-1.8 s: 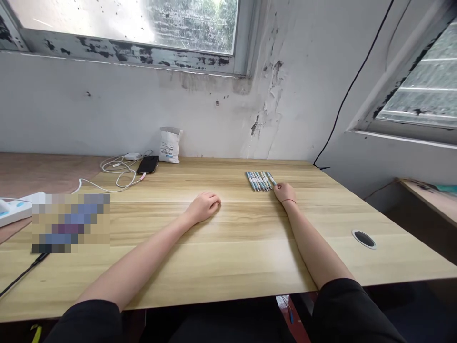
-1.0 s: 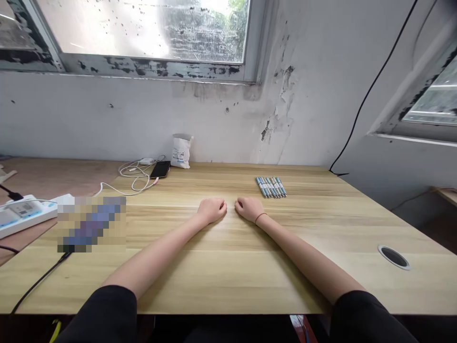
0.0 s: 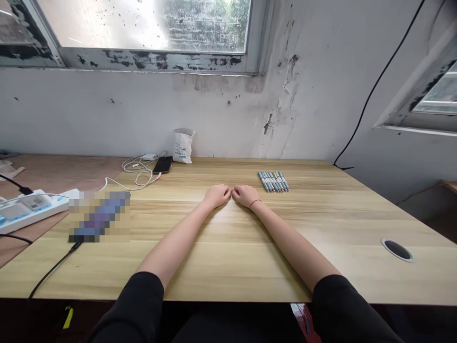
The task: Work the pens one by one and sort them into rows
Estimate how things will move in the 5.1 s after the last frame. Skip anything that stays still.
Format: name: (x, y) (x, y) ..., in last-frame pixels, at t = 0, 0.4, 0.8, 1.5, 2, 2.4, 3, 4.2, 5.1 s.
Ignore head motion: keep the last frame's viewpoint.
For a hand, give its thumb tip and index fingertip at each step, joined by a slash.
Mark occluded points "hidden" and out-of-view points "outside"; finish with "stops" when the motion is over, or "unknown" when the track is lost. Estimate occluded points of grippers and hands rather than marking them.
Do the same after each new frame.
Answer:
bunch of blue and white pens: (273, 181) (273, 181) (273, 181) (273, 181) (273, 181) (273, 181) (272, 178) hidden (232, 198)
left hand: (231, 191)/(227, 196) (231, 191)/(227, 196) (232, 191)/(227, 196) (231, 191)/(227, 196) (231, 191)/(227, 196) (231, 191)/(227, 196) (231, 191)/(227, 196) (232, 191)/(228, 196) (225, 199)/(225, 190)
right hand: (234, 190)/(235, 195) (234, 190)/(236, 195) (234, 191)/(236, 195) (234, 190)/(236, 194) (234, 191)/(236, 195) (234, 191)/(236, 195) (262, 179)/(278, 175) unknown

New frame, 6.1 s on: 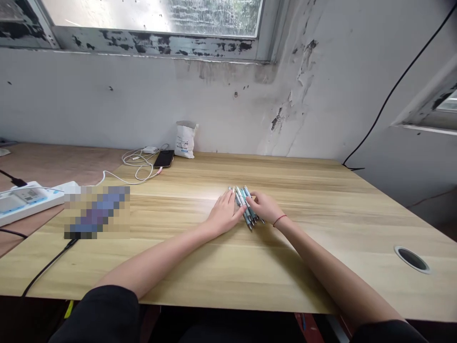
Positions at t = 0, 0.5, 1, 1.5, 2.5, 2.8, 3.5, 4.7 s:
bunch of blue and white pens: (246, 207) (235, 205) (232, 205) (232, 205) (224, 197) stops
cream white pen: (242, 193) (248, 194) (243, 197) (244, 200) (248, 198) (250, 187) (236, 192) (236, 195)
left hand: (246, 207)/(238, 192) (241, 207)/(238, 193) (240, 222)/(241, 194) (232, 233)/(239, 194) (235, 218)/(237, 198) (235, 214)/(236, 195) (230, 194)/(235, 192) (225, 199)/(236, 193)
right hand: (248, 198)/(248, 196) (245, 201)/(241, 196) (240, 210)/(236, 195) (236, 226)/(234, 194) (249, 207)/(246, 205) (254, 197)/(250, 191) (251, 195)/(247, 197) (249, 196)/(248, 198)

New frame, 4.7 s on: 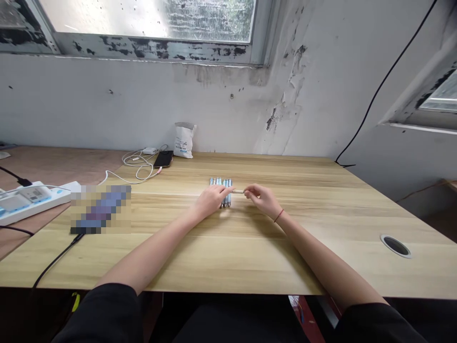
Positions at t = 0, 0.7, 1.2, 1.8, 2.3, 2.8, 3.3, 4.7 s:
left hand: (223, 195)/(234, 190) (231, 196)/(230, 194) (232, 198)/(238, 191) (229, 195)/(234, 190) (225, 193)/(231, 189) stops

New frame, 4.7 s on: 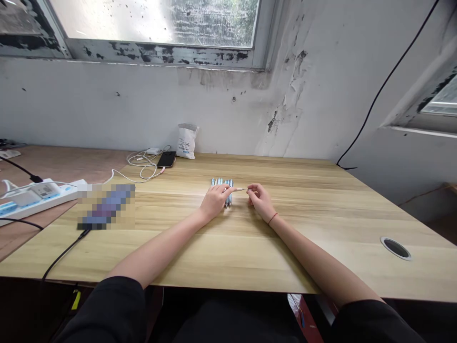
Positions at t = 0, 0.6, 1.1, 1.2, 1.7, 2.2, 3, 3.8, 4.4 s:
right hand: (248, 191)/(248, 189) (244, 192)/(244, 191) (244, 191)/(242, 195) (244, 192)/(242, 192) (244, 192)/(241, 194) (243, 193)/(242, 198) (244, 193)/(243, 197) (243, 195)/(242, 197) (243, 196)/(243, 202)

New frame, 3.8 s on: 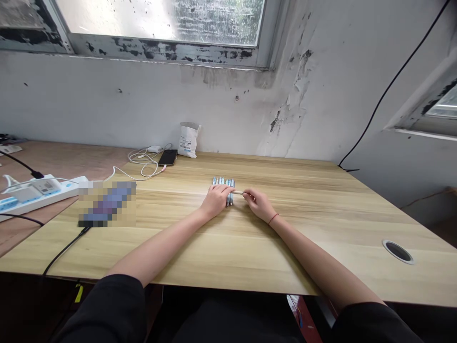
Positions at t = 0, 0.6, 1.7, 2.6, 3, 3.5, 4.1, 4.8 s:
cream white pen: (233, 191) (235, 192) (271, 178) stops
light blue and white pen: hidden hidden (233, 191) (233, 191) (233, 191) (233, 188) (235, 180) (234, 187)
left hand: (226, 194)/(236, 191) (228, 194)/(236, 192) (234, 203)/(234, 190) (235, 204)/(233, 190) (231, 198)/(232, 189) (228, 196)/(231, 189) (226, 188)/(228, 177) (226, 188)/(227, 185)
right hand: (245, 195)/(243, 197) (245, 196)/(245, 202) (271, 186)/(273, 190) (272, 186)/(273, 188) (259, 187)/(261, 186) (236, 202)/(232, 200) (246, 190)/(244, 188) (247, 191)/(244, 190)

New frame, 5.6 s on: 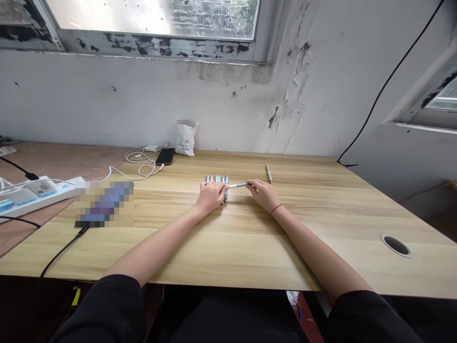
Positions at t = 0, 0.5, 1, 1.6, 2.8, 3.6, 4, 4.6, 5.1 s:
light blue and white pen: (233, 186) (230, 187) (230, 188) (230, 188) (225, 188) (223, 191) (220, 192) (215, 192) (220, 192)
left hand: (227, 187)/(226, 190) (224, 191)/(236, 186) (224, 193)/(235, 187) (223, 194)/(235, 187) (227, 190)/(229, 187) (227, 192)/(238, 188) (230, 194)/(238, 188) (226, 193)/(236, 188) (231, 193)/(234, 190)
right hand: (249, 186)/(246, 185) (245, 187)/(242, 187) (245, 190)/(242, 189) (244, 189)/(243, 188) (244, 189)/(244, 188) (240, 191)/(240, 189) (242, 189)/(240, 189) (246, 187)/(245, 186) (240, 192)/(237, 192)

